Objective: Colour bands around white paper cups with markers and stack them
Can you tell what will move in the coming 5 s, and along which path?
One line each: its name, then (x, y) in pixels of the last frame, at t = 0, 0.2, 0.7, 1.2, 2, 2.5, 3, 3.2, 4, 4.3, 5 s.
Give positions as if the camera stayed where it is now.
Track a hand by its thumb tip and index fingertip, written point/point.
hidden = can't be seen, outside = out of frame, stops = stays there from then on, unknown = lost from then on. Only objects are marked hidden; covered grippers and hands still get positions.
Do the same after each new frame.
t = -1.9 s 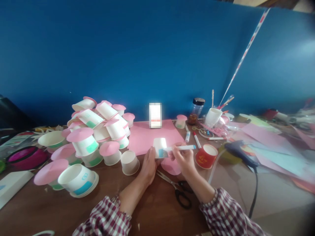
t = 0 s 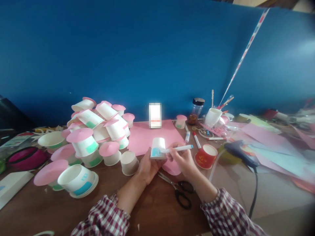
right hand: (169, 147)/(170, 151) (168, 150)/(169, 151) (168, 152)/(168, 151) (167, 154)/(166, 153) (168, 151)/(167, 152) (168, 153)/(167, 153) (168, 150)/(167, 151) (168, 150)/(168, 150) (168, 149)/(167, 151) (171, 147)/(171, 150) (170, 147)/(169, 151)

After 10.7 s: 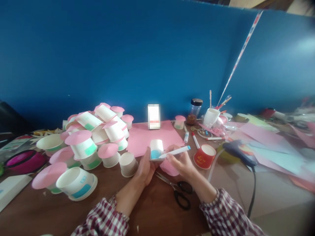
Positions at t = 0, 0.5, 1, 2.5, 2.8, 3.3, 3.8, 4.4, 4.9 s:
right hand: (166, 154)/(166, 155) (166, 155)/(165, 155) (171, 149)/(170, 150) stops

